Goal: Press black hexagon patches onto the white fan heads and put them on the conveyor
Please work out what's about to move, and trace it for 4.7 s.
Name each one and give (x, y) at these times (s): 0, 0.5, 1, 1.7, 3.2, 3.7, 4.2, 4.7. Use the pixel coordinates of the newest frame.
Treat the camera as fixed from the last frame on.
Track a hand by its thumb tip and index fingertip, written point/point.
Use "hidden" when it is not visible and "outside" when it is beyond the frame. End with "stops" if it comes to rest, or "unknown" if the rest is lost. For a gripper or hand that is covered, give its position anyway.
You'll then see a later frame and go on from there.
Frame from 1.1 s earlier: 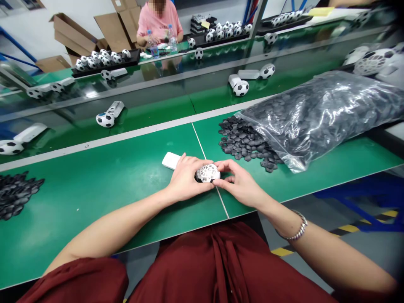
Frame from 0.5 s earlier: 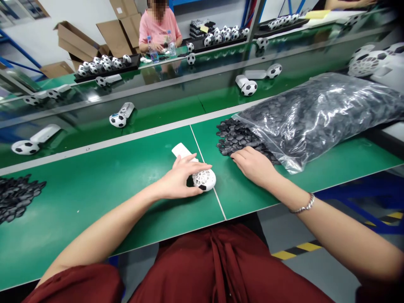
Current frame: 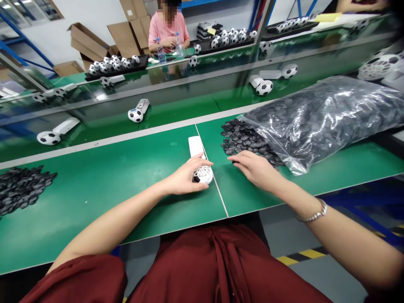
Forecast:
black hexagon patch: (234, 162) (214, 172) (208, 178) (207, 179) (188, 178) (182, 177) stops
black hexagon patch: hidden hidden hidden hidden (228, 154) (207, 172) (200, 173) (193, 175)
left hand: (206, 187)/(213, 165) (204, 187)/(213, 168) (206, 187)/(213, 168) (207, 184)/(212, 171) (191, 184)/(202, 165) (185, 183)/(200, 168) (193, 179)/(196, 161) (195, 179)/(198, 164)
right hand: (236, 163)/(228, 161) (218, 174)/(212, 172) (212, 176)/(210, 177) (219, 166)/(222, 166) (227, 156)/(227, 155) (208, 174)/(205, 174) (201, 174)/(200, 176) (195, 175)/(194, 178)

